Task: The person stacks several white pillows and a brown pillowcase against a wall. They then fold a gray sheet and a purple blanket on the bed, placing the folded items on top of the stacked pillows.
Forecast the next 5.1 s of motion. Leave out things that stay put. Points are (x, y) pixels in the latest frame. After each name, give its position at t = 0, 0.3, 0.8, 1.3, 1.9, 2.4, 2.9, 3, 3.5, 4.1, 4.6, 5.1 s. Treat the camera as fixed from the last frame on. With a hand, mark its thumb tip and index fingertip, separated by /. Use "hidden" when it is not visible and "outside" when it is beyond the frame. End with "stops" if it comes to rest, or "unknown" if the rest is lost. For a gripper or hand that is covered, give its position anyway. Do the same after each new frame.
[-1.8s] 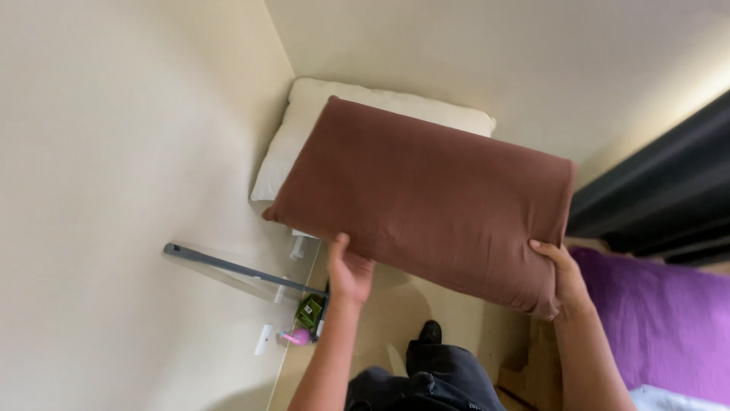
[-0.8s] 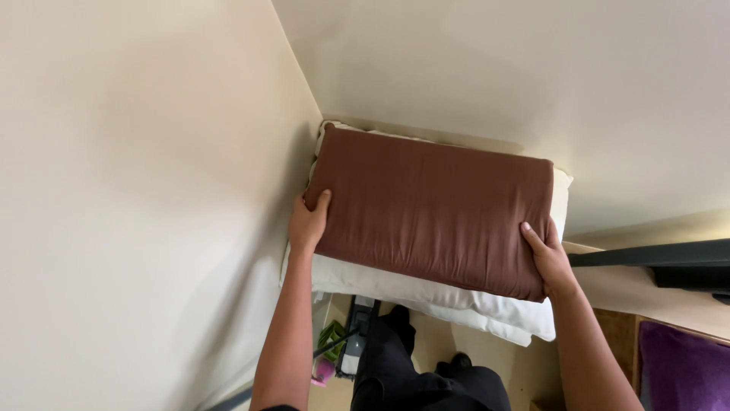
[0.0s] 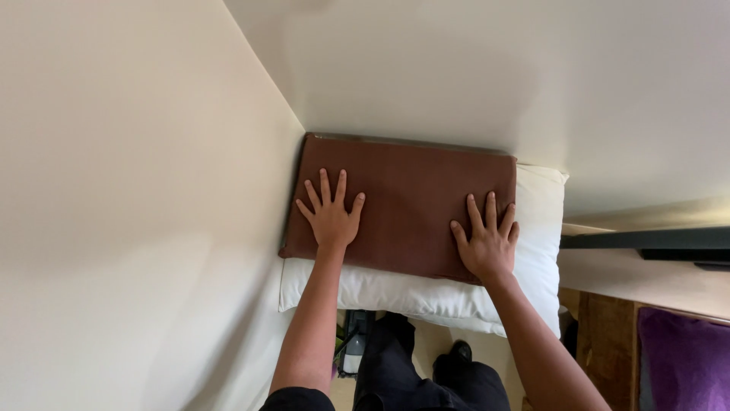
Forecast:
brown pillow: (401, 208) (417, 204) (430, 209) stops
left hand: (362, 196)/(342, 172) (374, 192)/(353, 166) (532, 304)/(539, 269) outside outside outside outside outside outside outside outside outside
right hand: (452, 225)/(471, 196) (474, 222)/(494, 191) (530, 328)/(564, 300) outside outside outside outside outside outside outside outside outside

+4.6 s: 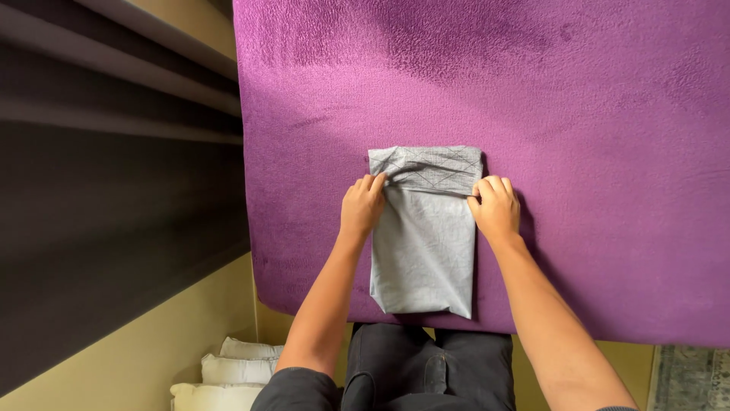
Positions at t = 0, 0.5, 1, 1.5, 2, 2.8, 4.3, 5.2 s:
folded gray pillowcase: (424, 231) (423, 229) (429, 226) (429, 230) (480, 255) outside outside outside
left hand: (380, 192)/(382, 180) (377, 192)/(368, 197) (422, 167)/(403, 141) (394, 170)/(391, 172) (410, 266)/(406, 251) outside outside outside
right hand: (470, 198)/(477, 194) (480, 204)/(485, 210) (459, 161)/(480, 155) (471, 189)/(459, 181) (557, 272)/(536, 249) outside outside outside

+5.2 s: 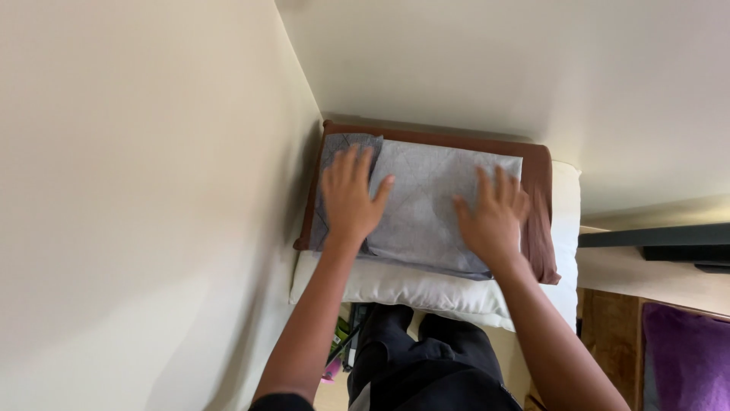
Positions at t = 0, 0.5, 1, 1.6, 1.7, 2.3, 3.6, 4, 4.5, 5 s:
folded gray pillowcase: (419, 205) (486, 247) (351, 230) hidden hidden hidden hidden hidden hidden hidden
left hand: (390, 177)/(366, 150) (448, 206)/(439, 175) (537, 333)/(554, 291) outside outside outside outside outside outside outside
right hand: (462, 202)/(489, 170) (537, 250)/(567, 228) (570, 330)/(596, 316) outside outside outside outside outside outside outside

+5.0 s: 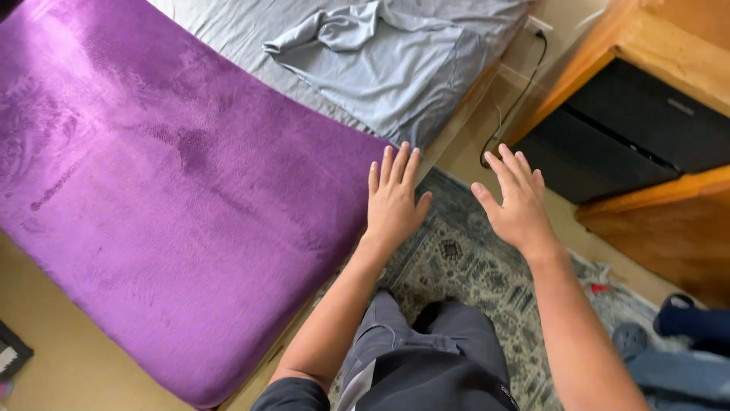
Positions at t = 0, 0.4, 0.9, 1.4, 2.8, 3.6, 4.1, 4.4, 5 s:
gray pillowcase with dark band: (382, 69) (382, 69) (382, 69) (388, 83) (351, 64) outside (323, 2) (356, 85) (363, 92)
left hand: (428, 195)/(413, 149) (482, 137)/(462, 99) (421, 137)/(402, 144) (409, 168)/(399, 181) (370, 163)/(362, 169) outside (338, 112)/(324, 113) (380, 187)/(363, 185) (354, 101)/(344, 111)
right hand: (475, 188)/(488, 156) (529, 110)/(529, 83) (502, 86)/(499, 71) (493, 64)/(496, 58) (452, 60)/(457, 64) outside (445, 6)/(443, 1) (467, 89)/(469, 88) (418, 29)/(419, 30)

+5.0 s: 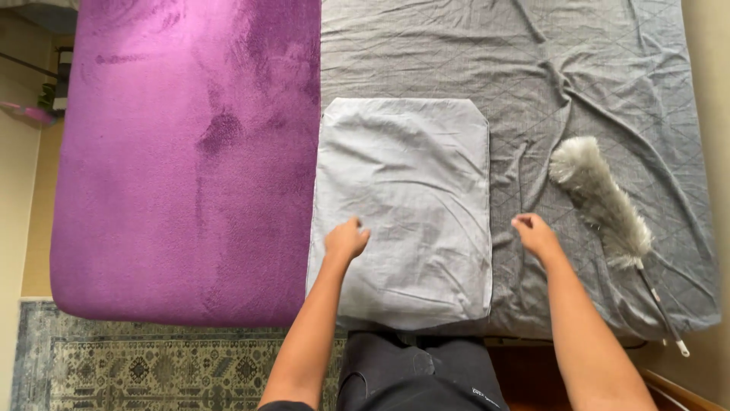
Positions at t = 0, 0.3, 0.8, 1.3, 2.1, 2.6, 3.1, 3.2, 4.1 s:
gray pillowcase with dark band: (401, 217) (401, 217) (407, 210) (390, 231) (357, 295) (382, 312) (390, 312) (389, 313) (400, 297)
left hand: (367, 231)/(357, 225) (427, 169)/(417, 161) (449, 176)/(445, 172) (423, 173)/(422, 170) (390, 262)/(406, 265) (429, 275)/(439, 282) (448, 280)/(455, 283) (441, 277)/(450, 280) (445, 255)/(455, 270)
right hand: (513, 221)/(516, 219) (509, 150)/(512, 149) (476, 136)/(488, 124) (448, 208)/(441, 189) (406, 281)/(414, 271) (463, 302)/(463, 293) (475, 295)/(476, 285) (484, 286)/(486, 280) (489, 269)/(491, 266)

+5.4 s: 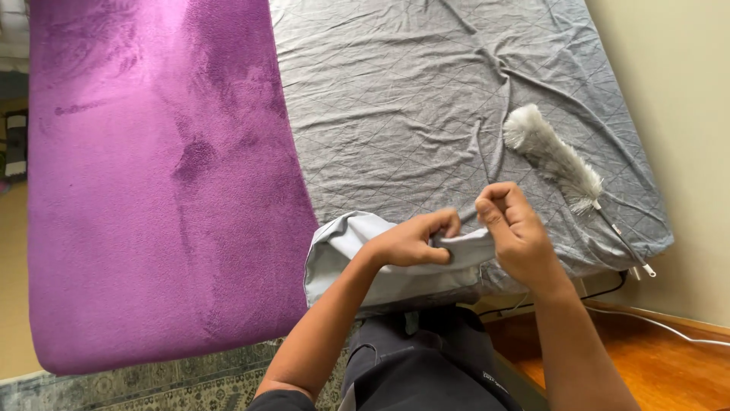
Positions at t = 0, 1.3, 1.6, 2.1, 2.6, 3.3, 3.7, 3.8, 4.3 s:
gray pillowcase with dark band: (394, 260) (395, 256) (388, 266) (409, 266) (411, 273) (393, 279) (419, 266) (423, 269) (396, 268)
left hand: (446, 261)/(442, 246) (376, 216)/(368, 200) (389, 232)/(395, 220) (403, 222)/(410, 216) (396, 226)/(412, 225) (406, 237)/(402, 225) (430, 227)/(434, 214) (431, 229)/(437, 217) (256, 254)/(261, 242)
right hand: (481, 207)/(477, 206) (428, 211)/(423, 205) (408, 210)/(404, 216) (433, 221)/(423, 228) (429, 226)/(425, 233) (418, 236)/(421, 230) (451, 222)/(445, 206) (449, 223)/(440, 210) (503, 226)/(492, 223)

